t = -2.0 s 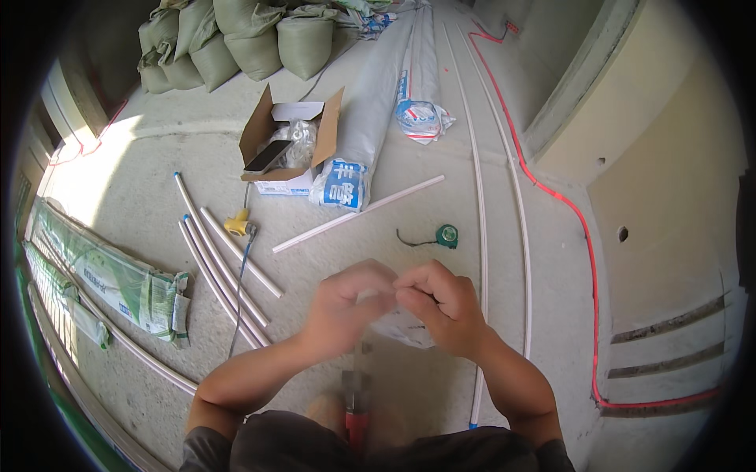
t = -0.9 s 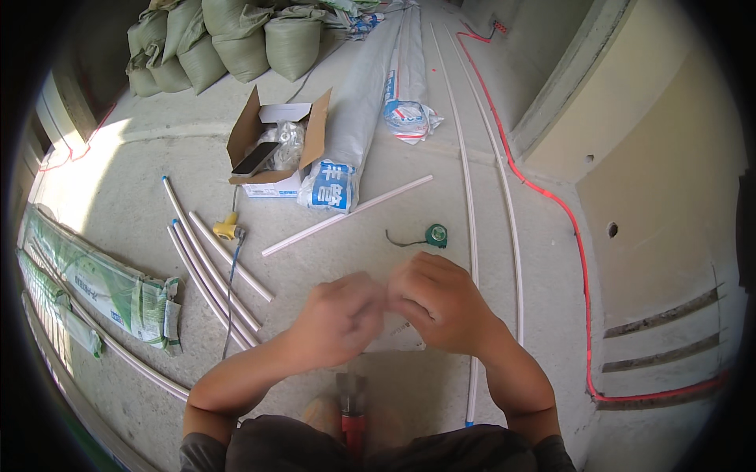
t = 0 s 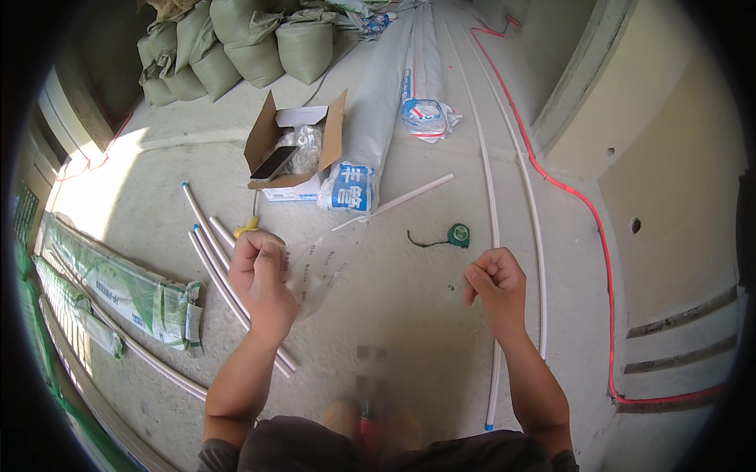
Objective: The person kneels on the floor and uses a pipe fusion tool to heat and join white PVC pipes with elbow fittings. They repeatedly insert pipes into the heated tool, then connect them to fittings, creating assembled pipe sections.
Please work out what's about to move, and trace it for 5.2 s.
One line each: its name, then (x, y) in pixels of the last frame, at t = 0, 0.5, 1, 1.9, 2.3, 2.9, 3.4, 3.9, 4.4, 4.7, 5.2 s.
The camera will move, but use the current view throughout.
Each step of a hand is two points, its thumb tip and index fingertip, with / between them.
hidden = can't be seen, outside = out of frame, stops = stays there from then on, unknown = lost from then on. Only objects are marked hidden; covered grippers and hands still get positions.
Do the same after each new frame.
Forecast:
clear plastic bag of white fittings: (317, 269) (278, 294) (251, 312) (331, 310) (420, 204) (415, 222) (413, 235) stops
white elbow fitting: hidden hidden hidden hidden hidden (405, 264) (416, 313) (440, 320) (439, 327) (445, 333) (446, 336)
white pipe with red stripe: (380, 209) (380, 209) (380, 209) (380, 209) (380, 209) (380, 209) (370, 220) (165, 249) (232, 301) (223, 302) (222, 308)
left hand: (270, 243)/(280, 255) (252, 274)/(258, 283) (235, 299)/(242, 309) (400, 326)/(397, 313) (315, 288)/(309, 283) (256, 302)/(254, 301) (297, 267)/(299, 256) (260, 359)/(259, 359) (292, 368)/(292, 375) (275, 359)/(282, 372) (274, 363)/(283, 374)
right hand: (471, 271)/(477, 274) (384, 247)/(386, 244) (302, 197)/(299, 179) (383, 331)/(381, 319) (431, 229)/(433, 216) (411, 273)/(410, 259) (422, 309)/(417, 308) (440, 298)/(437, 315) (433, 304)/(436, 320) (441, 309)/(442, 326) (442, 314)/(443, 329)

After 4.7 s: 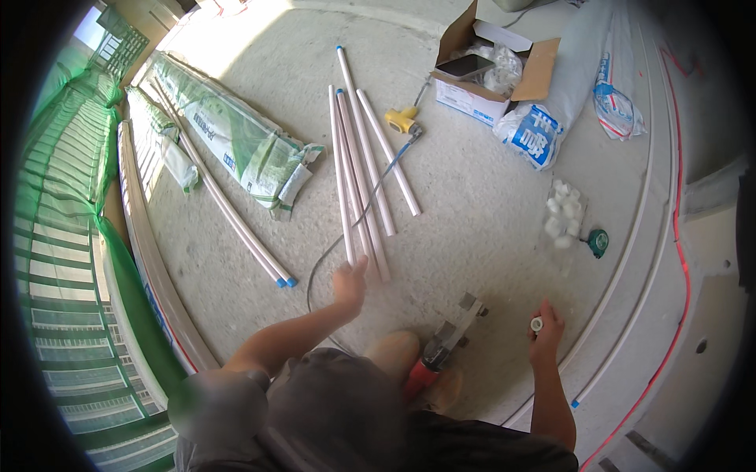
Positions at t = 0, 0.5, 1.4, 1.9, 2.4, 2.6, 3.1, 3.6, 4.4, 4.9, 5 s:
white elbow fitting: (536, 324) (534, 327) (534, 331) (533, 345) (548, 358) (595, 329) (562, 336) (577, 355) (536, 342) (536, 328) hidden
white pipe with red stripe: (339, 177) (334, 183) (346, 193) stops
long white pipe with red stripe: (365, 142) (365, 142) (365, 142) (362, 133) outside (511, 215) (448, 242) (266, 46) (364, 162) (438, 258) (432, 252)
blue pipe end cap: (339, 47) (339, 47) (339, 47) (341, 46) (566, 180) (635, 263) (628, 289) (607, 338) (555, 324) hidden hidden
left hand: (362, 258)/(362, 272) (360, 261)/(361, 275) (364, 190)/(360, 193) (371, 163)/(369, 164) (353, 69)/(360, 67) (371, 178)/(378, 176) (391, 195)/(381, 194) (330, 54)/(320, 93) (362, 60)/(352, 106) (405, 240)/(400, 235) (402, 235)/(398, 232)
right hand: (547, 300)/(538, 316) (543, 305)/(535, 320) (543, 308)/(536, 324) (543, 325)/(535, 339) (559, 331)/(550, 328) (624, 310)/(612, 290) (582, 311)/(571, 310) (606, 336)/(590, 327) (554, 316)/(538, 318) (539, 314)/(544, 316) (546, 316)/(551, 314)

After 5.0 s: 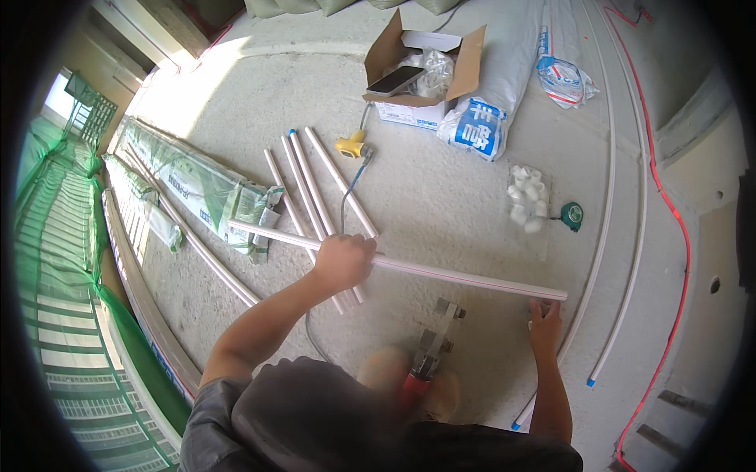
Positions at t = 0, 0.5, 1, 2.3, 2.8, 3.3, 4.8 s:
white elbow fitting: hidden hidden hidden (515, 337) (560, 333) (560, 339) (484, 345)
long white pipe with red stripe: (399, 265) (400, 190) (401, 191) (431, 190) stops
white pipe with red stripe: (321, 212) (321, 212) (323, 218) (287, 165) (441, 254) (387, 262) (339, 214)
blue pipe end cap: (292, 132) (292, 132) (292, 132) (225, 35) (548, 287) (578, 322) (540, 282)
left hand: (367, 256)/(362, 253) (382, 178)/(385, 169) (332, 213)/(324, 213) (276, 117)/(267, 129) (398, 251)/(383, 234) (349, 268)/(335, 258) (378, 258)/(383, 246)
right hand: (536, 303)/(543, 300) (520, 295)/(522, 284) (494, 276)/(503, 269) (521, 318)/(517, 323) (580, 307)/(568, 283) (558, 318)/(557, 311) (481, 351)/(480, 337)

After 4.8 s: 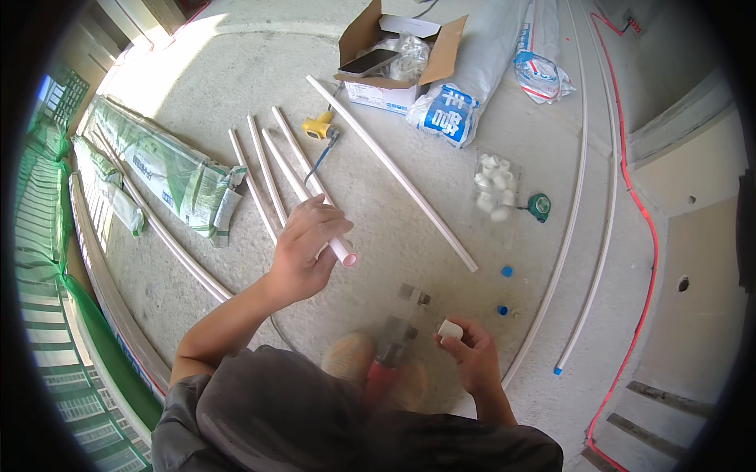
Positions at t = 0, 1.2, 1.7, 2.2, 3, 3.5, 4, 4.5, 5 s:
white elbow fitting: (450, 332) (436, 351) (430, 356) (438, 349) stops
white pipe with red stripe: (302, 192) (285, 264) (282, 278) (274, 218) (300, 197) (308, 189) (295, 196) (302, 192) (340, 201)
left hand: (341, 241)/(347, 227) (365, 316)/(358, 305) (360, 326)/(355, 315) (353, 286)/(331, 255) (360, 255)/(349, 236) (362, 254)/(359, 231) (367, 245)/(354, 225) (371, 256)/(355, 237) (385, 269)/(396, 250)
right hand: (447, 338)/(445, 324) (441, 351)/(430, 347) (438, 351)/(426, 351) (446, 344)/(434, 344) (442, 344)/(433, 346) stops

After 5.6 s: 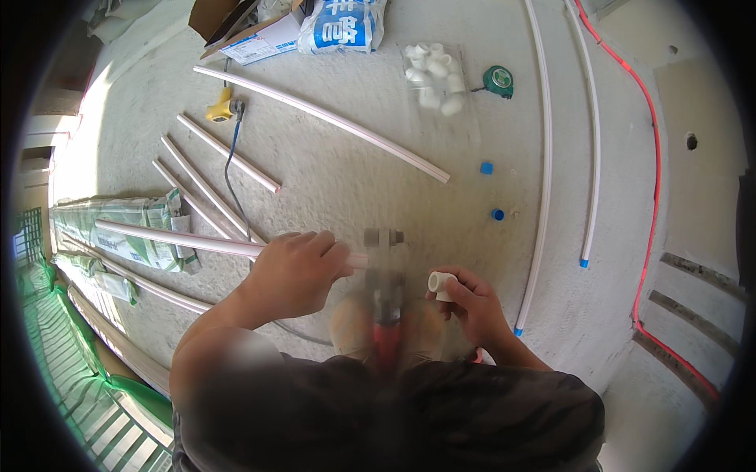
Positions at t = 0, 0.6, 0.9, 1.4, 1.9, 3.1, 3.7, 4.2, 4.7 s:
white elbow fitting: (442, 284) (415, 295) (412, 295) (408, 298) (407, 310) (446, 236) hidden hidden hidden
white pipe with red stripe: (230, 247) (251, 286) (251, 286) (256, 297) (258, 305) (243, 262) (221, 293) (191, 341) (211, 362)
red-handled pipe fusion tool: (385, 301) (385, 301) (385, 301) (385, 301) (385, 301) (385, 301) (389, 303) (387, 293) (422, 288)
left hand: (344, 272)/(331, 265) (371, 306)/(359, 295) (370, 306)/(359, 296) (377, 306)/(363, 304) (379, 313)/(368, 313) (330, 255)/(315, 259) (298, 277)/(285, 280) (254, 311)/(245, 316) (234, 313)/(237, 328)
right hand: (448, 279)/(432, 275) (423, 288)/(405, 289) (413, 302)/(403, 289) (406, 318)/(405, 288) (408, 328)/(401, 300) (445, 240)/(437, 228) (394, 364)/(401, 360) (368, 344)/(375, 338) (408, 350)/(388, 330)

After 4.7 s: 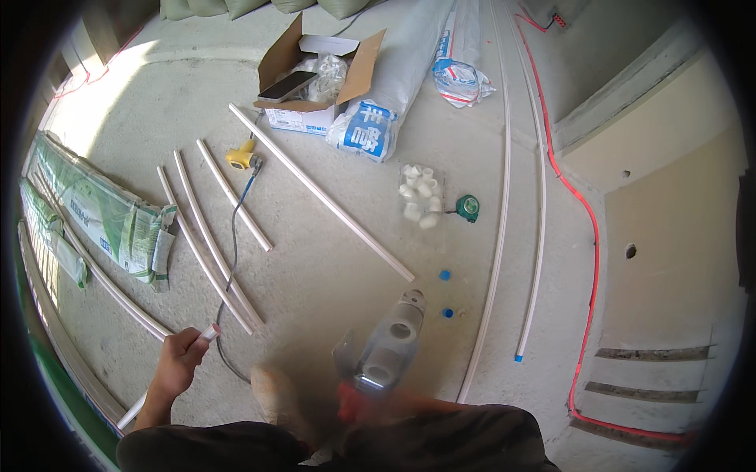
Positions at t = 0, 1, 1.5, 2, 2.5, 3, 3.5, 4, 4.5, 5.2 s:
white elbow fitting: hidden hidden hidden hidden hidden hidden (387, 370) (377, 320) (373, 325) (375, 333)
white pipe with red stripe: (165, 378) (183, 367) (187, 367) (181, 374) (211, 377) (176, 378) (205, 288) (230, 296) (235, 290) (240, 287)
red-handled pipe fusion tool: (380, 360) (355, 345) (333, 396) (343, 364) stops
left hand: (204, 341)/(200, 356) (227, 343)/(221, 355) (232, 344)/(226, 351) (228, 346)/(223, 357) (230, 359)/(230, 368) (228, 334)/(222, 345) (296, 307)/(281, 305) (312, 313)/(294, 314) (311, 320)/(295, 316) (319, 320)/(305, 318)
right hand: (358, 415)/(341, 396) (337, 388)/(350, 374) (344, 409)/(342, 398) (330, 415)/(335, 407) (324, 408)/(330, 404) (340, 410)/(350, 411) (381, 358)/(375, 362) (376, 325)/(372, 316) (370, 331)/(371, 335) (371, 340)/(372, 336)

